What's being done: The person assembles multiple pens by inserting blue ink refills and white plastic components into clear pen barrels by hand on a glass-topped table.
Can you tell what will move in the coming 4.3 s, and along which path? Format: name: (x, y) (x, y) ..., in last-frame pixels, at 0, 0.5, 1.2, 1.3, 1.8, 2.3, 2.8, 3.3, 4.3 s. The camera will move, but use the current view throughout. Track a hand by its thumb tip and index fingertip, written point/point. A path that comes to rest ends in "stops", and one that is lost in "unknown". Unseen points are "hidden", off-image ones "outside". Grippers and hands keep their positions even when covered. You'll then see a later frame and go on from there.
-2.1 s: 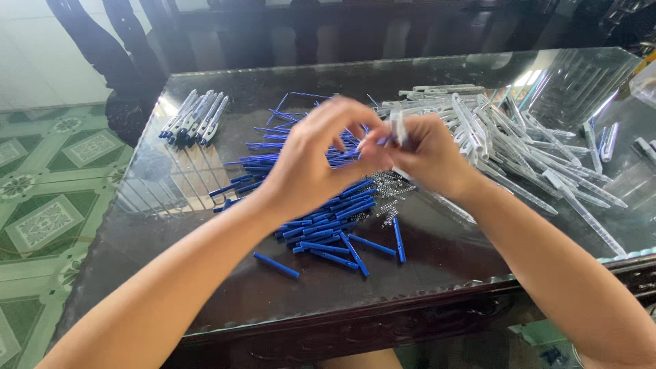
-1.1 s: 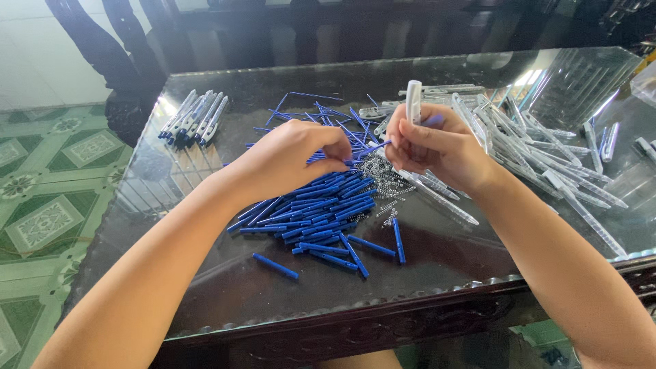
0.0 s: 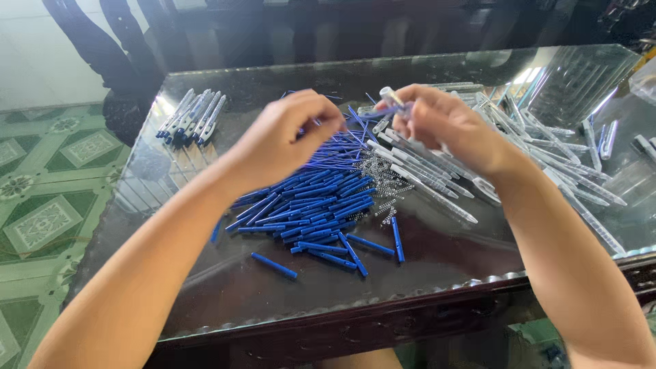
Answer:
clear pen barrel with white clip: (400, 106) (410, 99) (373, 146) (372, 147) (380, 138) (380, 140) (233, 61) (178, 111) hidden
thin blue ink refill: (374, 113) (350, 102) hidden hidden hidden hidden hidden hidden hidden
blue plastic pen plunger: (305, 129) (288, 118) (329, 151) (330, 148) (333, 134) (338, 139) hidden hidden hidden
left hand: (336, 124)/(342, 126) (312, 108)/(315, 114) (361, 156)/(368, 112) (360, 156)/(367, 118) (332, 136)/(322, 140) (342, 140)/(327, 146) (202, 71)/(182, 98) (173, 119)/(157, 137) (308, 146)/(299, 139)
right hand: (408, 106)/(383, 114) (413, 104)/(401, 91) (360, 152)/(357, 139) (359, 152)/(355, 141) (366, 142)/(362, 132) (365, 145)/(359, 133) (396, 129)/(399, 88) (401, 147)/(408, 133) (396, 189)/(404, 185)

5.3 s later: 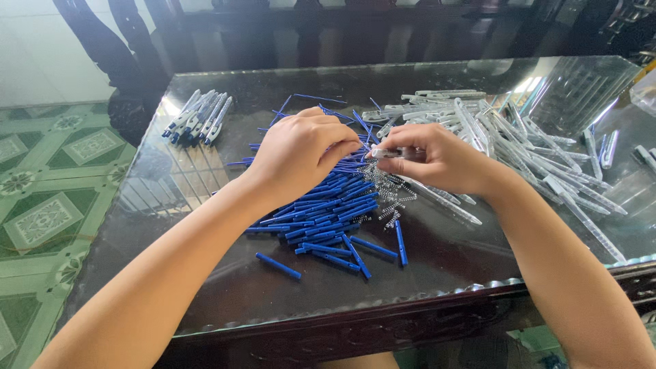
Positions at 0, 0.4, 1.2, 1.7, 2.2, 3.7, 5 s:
clear pen barrel with white clip: (398, 153) (395, 160) (398, 139) (402, 147) (401, 148) (404, 148) (390, 153)
thin blue ink refill: hidden hidden hidden (331, 118) (348, 137) hidden hidden
left hand: (353, 143)/(355, 147) (364, 160)/(363, 163) (315, 165)/(304, 162) (312, 135)/(301, 143) (321, 131)/(307, 140) (300, 152)/(298, 150) (353, 138)/(332, 153)
right hand: (377, 166)/(377, 171) (373, 176)/(368, 171) (385, 144)/(367, 127) (385, 159)/(375, 149) (382, 158)/(368, 146) (382, 156)/(368, 146) (376, 161)/(367, 147)

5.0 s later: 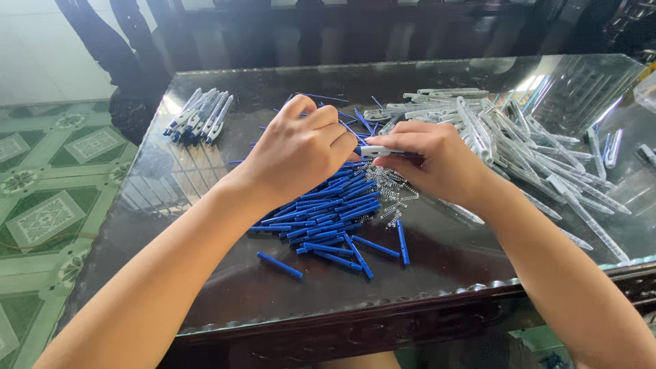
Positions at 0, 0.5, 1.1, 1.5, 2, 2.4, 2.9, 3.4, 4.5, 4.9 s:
clear pen barrel with white clip: (392, 152) (390, 154) (382, 161) (383, 156) (383, 159) (385, 159) (384, 154) (330, 112) hidden hidden
blue plastic pen plunger: (356, 150) (347, 151) (336, 152) (329, 153) (348, 158) (350, 157) hidden hidden hidden hidden
left hand: (353, 136)/(333, 152) (360, 151)/(347, 171) (352, 154)/(342, 186) (337, 159)/(338, 165) (347, 157)/(337, 162) (350, 158)/(336, 167) (352, 151)/(343, 167) (293, 111)/(285, 122) (315, 158)/(310, 151) (355, 169)/(359, 173)
right hand: (377, 159)/(368, 145) (372, 166)/(363, 149) (370, 175)/(363, 164) (371, 171)/(362, 157) (373, 172)/(362, 161) (372, 170)/(363, 158) (374, 163)/(364, 152) (372, 156)/(365, 112) (401, 160)/(406, 156) (396, 159)/(400, 154)

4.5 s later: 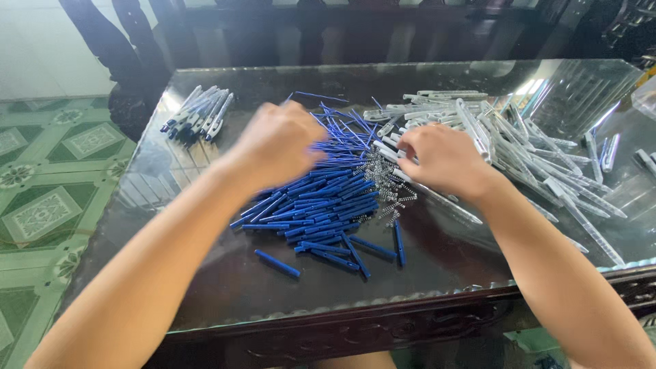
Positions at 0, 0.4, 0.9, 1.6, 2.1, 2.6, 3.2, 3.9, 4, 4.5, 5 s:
clear pen barrel with white clip: hidden (402, 160) (401, 155) (396, 142) (395, 148) (396, 145) (399, 149) (395, 151) (396, 155) stops
left hand: (316, 157)/(311, 150) (356, 169)/(360, 172) (360, 162)/(353, 163) (344, 147)/(344, 150) (347, 142)/(351, 143) (320, 142)/(317, 142) (307, 140)/(301, 141) (339, 140)/(330, 143) (343, 143)/(336, 146) (313, 146)/(299, 140) (261, 175)/(263, 165)
right hand: (401, 160)/(407, 157) (396, 160)/(401, 155) (395, 156)/(401, 149) (383, 143)/(368, 141) (381, 146)/(364, 144) (394, 132)/(368, 130) (397, 140)/(378, 143) (383, 149)/(359, 149) (374, 156)/(355, 148) (375, 160)/(361, 150) (373, 163)/(367, 157)

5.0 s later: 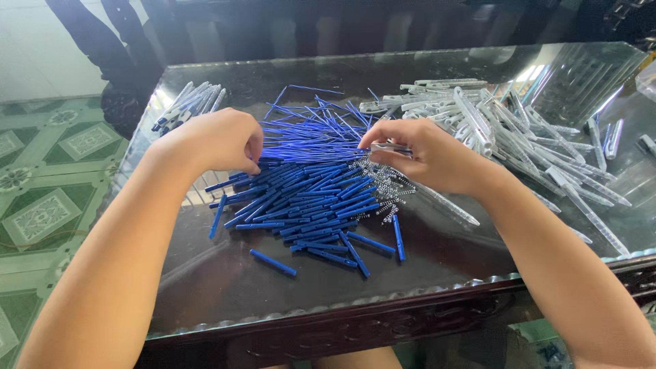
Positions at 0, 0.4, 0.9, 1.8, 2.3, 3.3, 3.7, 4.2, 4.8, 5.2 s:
clear pen barrel with white clip: (394, 149) (392, 150) (391, 151) (392, 150) (386, 151) (386, 150) (387, 150) (221, 58) (213, 109) (224, 115)
blue plastic pen plunger: hidden (266, 161) (270, 158) (316, 156) (327, 144) (349, 149) (350, 150) hidden hidden hidden
left hand: (254, 173)/(256, 163) (259, 168)/(260, 159) (271, 163)/(268, 158) (314, 164)/(315, 166) (345, 154)/(347, 154) (352, 152)/(337, 153) (356, 152)/(343, 149) (199, 72)/(185, 93) (199, 111)/(184, 106) (328, 172)/(323, 164)
right hand: (368, 157)/(362, 151) (367, 163)/(362, 158) (368, 161)/(360, 157) (367, 159)/(355, 154) (366, 158)/(358, 145) (366, 149)/(362, 141) (366, 150)/(364, 145) (409, 110)/(412, 82) (407, 152)/(414, 143) (407, 143)/(414, 139)

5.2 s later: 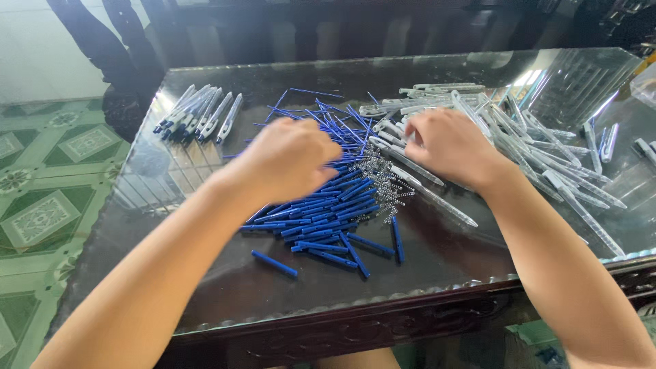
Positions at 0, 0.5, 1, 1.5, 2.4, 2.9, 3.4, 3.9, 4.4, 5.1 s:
clear pen barrel with white clip: hidden (386, 167) (385, 154) (382, 154) (386, 146) (384, 143) (386, 143) (384, 131) (385, 131) (393, 143)
left hand: (330, 174)/(324, 166) (333, 178)/(326, 175) (345, 174)/(339, 164) (358, 165)/(356, 160) (353, 171)/(356, 174) (337, 140)/(339, 148) (340, 143)/(342, 153) (327, 122)/(331, 127) (299, 144)/(289, 147) (283, 124)/(289, 129)
right hand: (407, 145)/(414, 142) (387, 187)/(396, 182) (378, 168)/(381, 172) (366, 168)/(371, 172) (376, 160)/(377, 165) (371, 150)/(368, 156) (375, 147)/(376, 158) (381, 134)/(369, 126) (389, 129)/(370, 129) (395, 136)/(383, 144)

